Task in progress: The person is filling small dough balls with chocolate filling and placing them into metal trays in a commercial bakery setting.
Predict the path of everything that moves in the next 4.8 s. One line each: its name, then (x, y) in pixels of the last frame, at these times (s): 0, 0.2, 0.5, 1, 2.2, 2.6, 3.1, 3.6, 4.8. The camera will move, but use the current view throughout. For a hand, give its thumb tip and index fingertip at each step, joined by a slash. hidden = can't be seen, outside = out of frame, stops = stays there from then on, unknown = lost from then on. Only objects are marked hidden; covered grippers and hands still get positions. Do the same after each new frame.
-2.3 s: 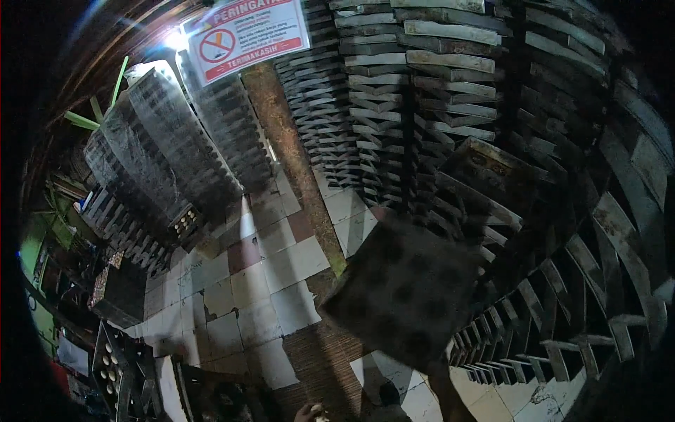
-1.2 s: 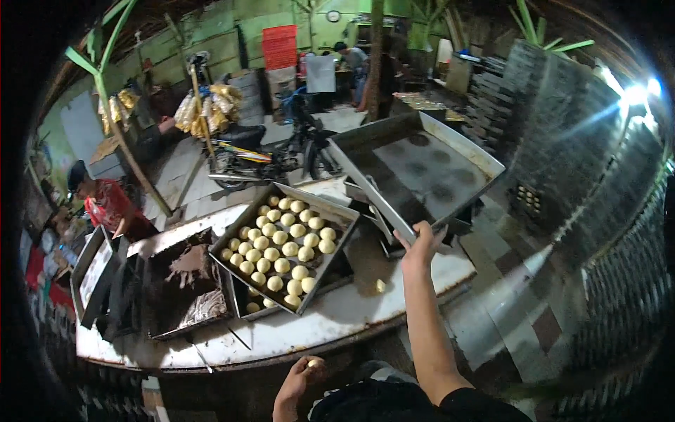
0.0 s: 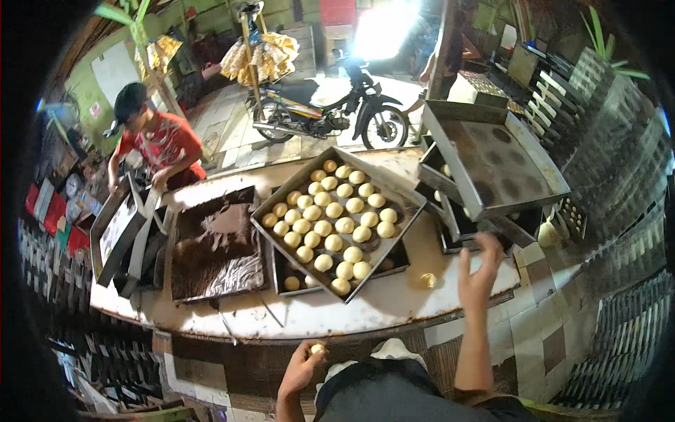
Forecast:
pale dough ball: (317, 350) (278, 360) outside hidden (164, 302) (153, 333) (212, 302) (201, 288) outside
metal spoon: (270, 311) (270, 311) (270, 311) (270, 311) (227, 259) (239, 252) (215, 303) (260, 297) hidden
left hand: (323, 350)/(324, 343) (302, 369)/(300, 353) outside (284, 333)/(289, 330) (176, 301)/(183, 301) (166, 335)/(173, 335) (217, 300)/(225, 299) (214, 294)/(223, 286) outside/(235, 410)
right hand: (460, 253)/(475, 237) (405, 299)/(409, 287) (369, 307)/(369, 296) (275, 332)/(274, 326) (241, 263)/(241, 259) (249, 254)/(249, 252) (218, 293)/(219, 291) (270, 304)/(270, 295) (244, 421)/(240, 417)

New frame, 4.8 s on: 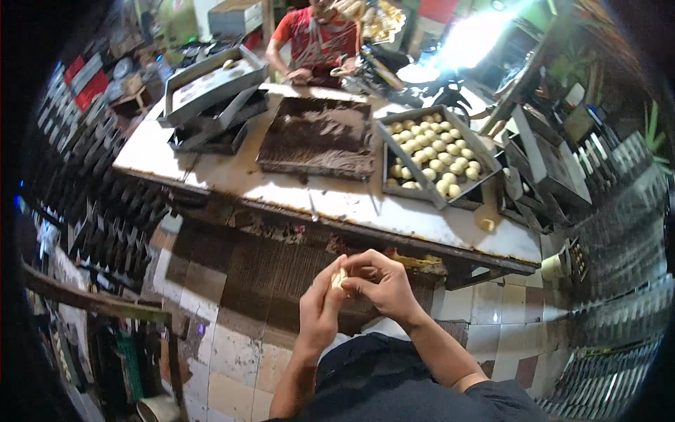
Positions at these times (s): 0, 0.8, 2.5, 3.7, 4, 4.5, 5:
pale dough ball: (341, 282) (522, 264) (547, 170) stops
pale dough ball: (487, 225) (487, 225) (464, 224) (264, 175) (252, 191) (331, 173) (335, 175)
metal spoon: hidden (453, 199) hidden (338, 146) (336, 148) (333, 165) (374, 194)
left hand: (334, 280)/(343, 263) (507, 272)/(498, 275) (442, 232)/(440, 231) (267, 179)/(270, 180) (256, 192)/(258, 191) (327, 170)/(335, 174) (340, 186)/(337, 176)
right hand: (349, 279)/(348, 271) (504, 270)/(502, 261) (463, 227)/(465, 221) (350, 152)/(349, 150) (347, 151)/(344, 149) (338, 170)/(340, 170) (366, 194)/(369, 184)

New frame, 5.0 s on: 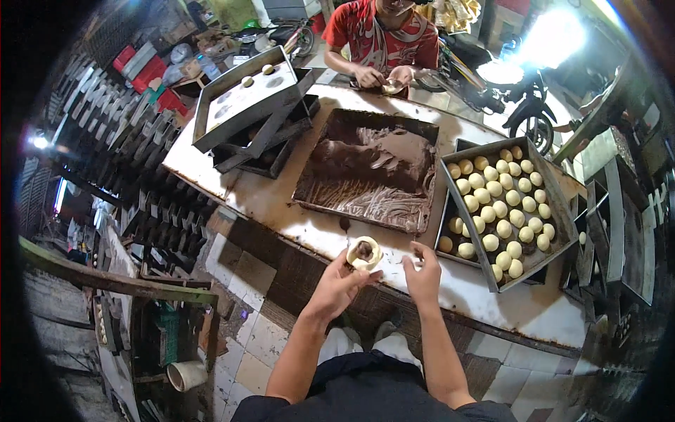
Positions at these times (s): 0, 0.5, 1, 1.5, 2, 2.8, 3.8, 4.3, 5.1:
pale dough ball: (364, 253) (301, 332) (296, 379) (434, 413) (494, 398) (530, 323) (624, 273) (631, 271) (631, 271)
pale dough ball: (503, 261) (503, 261) (503, 261) (503, 261) (503, 261) (503, 261) (497, 264) (375, 345) (398, 292)
left hand: (369, 268)/(371, 246) (293, 323)/(302, 314) (294, 379)/(304, 369) (436, 406)/(440, 401) (501, 404)/(493, 400) (537, 329)/(551, 310) (493, 265)/(487, 257) (378, 335)/(375, 327) (394, 289)/(401, 291)
right hand: (408, 258)/(415, 244) (314, 344)/(304, 335) (302, 392)/(301, 384) (440, 419)/(440, 412) (494, 402)/(501, 385) (540, 331)/(534, 314) (624, 275)/(627, 267) (526, 321)/(528, 315) (405, 285)/(405, 275)

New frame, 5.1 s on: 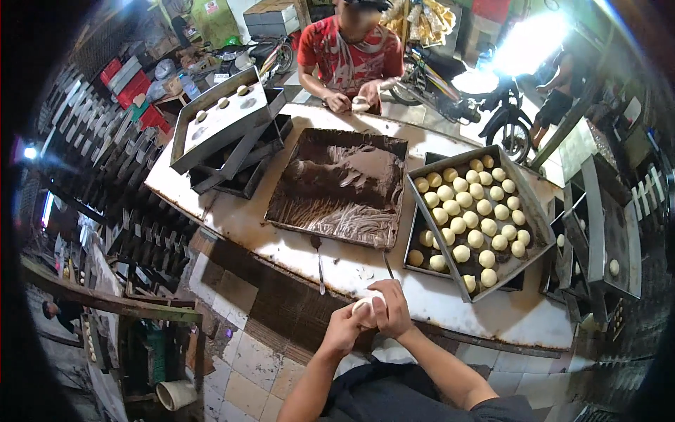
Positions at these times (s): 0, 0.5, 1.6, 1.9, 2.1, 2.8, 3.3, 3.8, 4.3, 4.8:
pale dough ball: (368, 305) (327, 281) (230, 245) (225, 249) (227, 238) (228, 236) (233, 244) (266, 241) (339, 237) (308, 288)
metal spoon: (388, 265) (387, 248) (395, 220) (393, 203) (384, 212) (393, 222) (398, 217) (376, 230) (359, 259) (390, 267)
left hand: (365, 303)/(373, 304) (324, 275)/(333, 276) (233, 245)/(242, 246) (226, 249)/(234, 249) (229, 238)/(238, 239) (230, 237)/(239, 237) (236, 246)/(244, 246) (273, 246)/(283, 246) (323, 230)/(341, 231) (312, 303)/(322, 277)
right hand: (375, 298)/(374, 288) (398, 271)/(402, 261) (417, 235)/(421, 237) (414, 221)/(418, 219) (403, 223)/(407, 226) (409, 233)/(412, 235) (410, 228)/(411, 231) (380, 235)/(381, 239) (370, 267)/(374, 270) (331, 300)/(327, 270)

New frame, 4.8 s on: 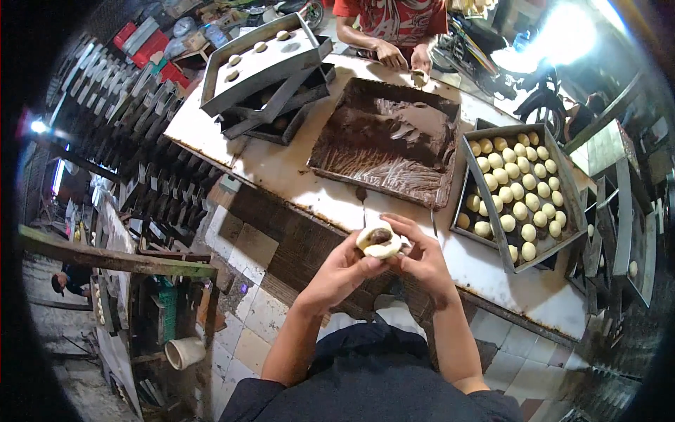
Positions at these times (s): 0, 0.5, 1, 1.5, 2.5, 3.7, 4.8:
pale dough ball: (379, 241) (289, 325) (368, 375) (451, 352) (555, 294) (640, 280) (640, 280)
pale dough ball: (528, 232) (528, 232) (528, 232) (528, 232) (528, 232) (485, 299) (367, 217)
metal spoon: (433, 222) (433, 222) (433, 222) (433, 222) hidden hidden (414, 165)
left hand: (376, 258)/(383, 231) (291, 315)/(298, 302) (365, 364)/(382, 354) (491, 385)/(485, 381) (560, 295)/(574, 279) (485, 296)/(486, 283) (362, 209)/(372, 214)
right hand: (392, 257)/(389, 223) (303, 341)/(301, 333) (376, 381)/(377, 376) (486, 387)/(488, 382) (560, 303)/(557, 290) (527, 290)/(523, 288) (424, 174)/(424, 172)

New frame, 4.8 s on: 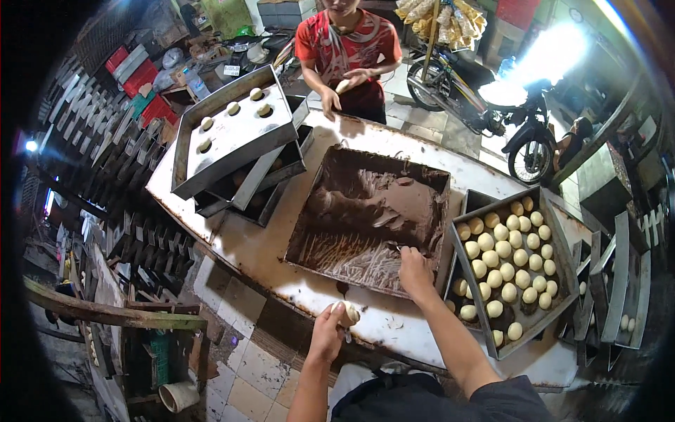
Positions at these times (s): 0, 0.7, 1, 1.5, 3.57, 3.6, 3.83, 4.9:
pale dough ball: (346, 314) (387, 295) (365, 307) outside (551, 383) (558, 381) (623, 358) (636, 321)
pale dough ball: (529, 295) (529, 295) (529, 295) (529, 295) (529, 295) (529, 295) (529, 295) (459, 376)
metal spoon: (395, 248) (398, 308) (416, 309) (414, 331) stops
left hand: (341, 305)/(351, 307) (366, 284)/(384, 285) (357, 305)/(369, 297) (354, 410)/(374, 401) (556, 378)/(568, 368) (562, 377)/(575, 361) (564, 339)/(567, 325) (455, 361)/(460, 362)
right hand: (407, 258)/(406, 254) (403, 312)/(405, 309) (416, 321)/(421, 317) outside (555, 374)/(549, 366) (560, 374)/(555, 362) (617, 361)/(621, 342) (535, 409)/(537, 402)

